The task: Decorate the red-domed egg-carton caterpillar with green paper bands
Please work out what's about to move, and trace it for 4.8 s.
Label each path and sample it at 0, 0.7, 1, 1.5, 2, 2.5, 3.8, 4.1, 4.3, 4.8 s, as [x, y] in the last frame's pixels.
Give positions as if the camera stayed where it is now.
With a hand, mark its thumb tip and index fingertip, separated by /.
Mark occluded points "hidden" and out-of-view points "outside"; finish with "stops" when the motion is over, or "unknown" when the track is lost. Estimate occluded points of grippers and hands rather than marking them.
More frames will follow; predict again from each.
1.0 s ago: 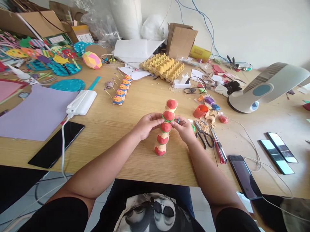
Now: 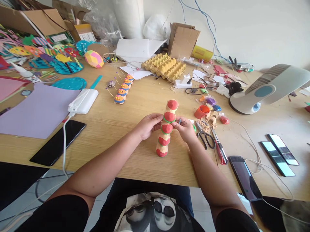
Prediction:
red-domed egg-carton caterpillar: [167, 128] [166, 131] [167, 132] [167, 132] [167, 133] [166, 134] [166, 135] [165, 135] [165, 136] [166, 138]
thin blue craft tool: [180, 121] [183, 121] [184, 121] [183, 121] [183, 122] [184, 123] [183, 123] [183, 123] [184, 125] [186, 124]
left hand: [164, 116]/[165, 118] [164, 117]/[169, 120] [164, 118]/[169, 120] [165, 120]/[168, 120] [165, 120]/[168, 121] [164, 120]/[167, 124] [163, 116]/[171, 125] [162, 116]/[167, 122] [162, 117]/[167, 123] [163, 118]/[167, 126]
right hand: [172, 122]/[170, 121] [176, 121]/[175, 127] [177, 120]/[177, 128] [175, 125]/[173, 124] [174, 125]/[173, 125] [175, 125]/[172, 126] [175, 123]/[174, 130] [173, 126]/[171, 128] [172, 126]/[171, 128] [177, 123]/[176, 130]

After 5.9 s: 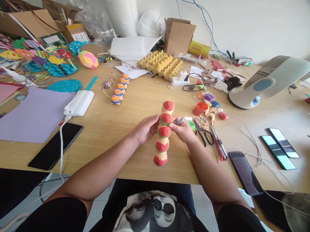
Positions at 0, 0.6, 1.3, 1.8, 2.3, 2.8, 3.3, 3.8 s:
left hand: [159, 115]/[166, 120] [165, 123]/[166, 122] [162, 123]/[164, 123] [162, 124]/[165, 124] [162, 124]/[165, 124] [163, 125]/[165, 125] [161, 124]/[164, 126] [160, 121]/[164, 124]

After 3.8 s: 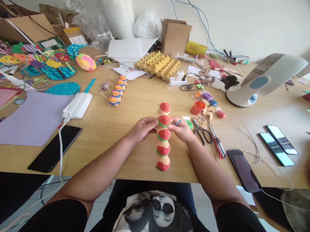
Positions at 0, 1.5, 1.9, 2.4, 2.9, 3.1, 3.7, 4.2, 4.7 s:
red-domed egg-carton caterpillar: [164, 135] [159, 129] [160, 129] [160, 128] [161, 128] [161, 128] [162, 129] stops
thin blue craft tool: [178, 123] [171, 123] [171, 123] [166, 121] [166, 122] [166, 122] [167, 122] [171, 121] [172, 123]

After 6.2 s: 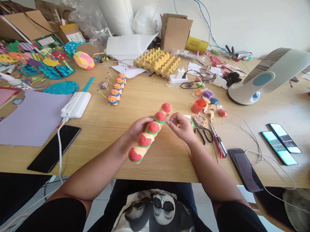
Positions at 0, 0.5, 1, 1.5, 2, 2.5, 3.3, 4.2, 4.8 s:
red-domed egg-carton caterpillar: [153, 130] [152, 127] [156, 128] [161, 131] [165, 131] [163, 132] [163, 135] [162, 132] [162, 133]
thin blue craft tool: [172, 121] [169, 123] [178, 120] [180, 121] [181, 119] [181, 119] [181, 120] [178, 123] [177, 123]
right hand: [165, 122]/[171, 124] [165, 123]/[171, 125] [167, 120]/[168, 121] [169, 120]/[167, 120] [171, 119]/[166, 120] [171, 119]/[170, 127] [170, 120]/[171, 128] [166, 123]/[165, 125] [165, 124]/[165, 127]

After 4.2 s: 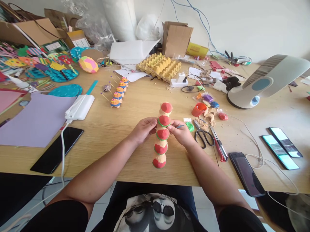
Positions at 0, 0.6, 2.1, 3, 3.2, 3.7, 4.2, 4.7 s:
red-domed egg-carton caterpillar: [163, 135] [163, 135] [164, 136] [152, 129] [153, 128] [153, 130] [154, 131] [155, 131]
thin blue craft tool: [179, 126] [178, 126] [179, 127] [177, 120] [174, 122] [168, 124] [165, 123] [164, 122]
right hand: [167, 126]/[166, 128] [166, 127]/[166, 130] [167, 128]/[165, 128] [174, 119]/[170, 121] [170, 121]/[173, 122] [168, 125]/[167, 125] stops

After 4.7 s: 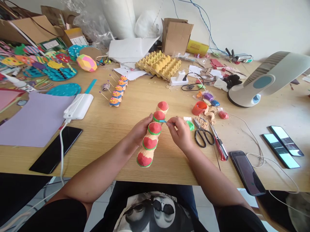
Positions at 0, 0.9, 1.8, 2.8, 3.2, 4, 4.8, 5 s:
red-domed egg-carton caterpillar: [155, 130] [160, 132] [162, 133] [161, 134] [161, 134] [161, 138] [160, 136] [162, 135]
thin blue craft tool: [164, 121] [176, 120] [175, 121] [176, 123] [177, 123] stops
left hand: [153, 112]/[157, 123] [157, 117]/[160, 124] [159, 121]/[161, 123] [159, 123]/[161, 124] [159, 125]/[163, 124] [156, 122]/[160, 125] [158, 125]/[162, 124] [159, 125]/[162, 125]

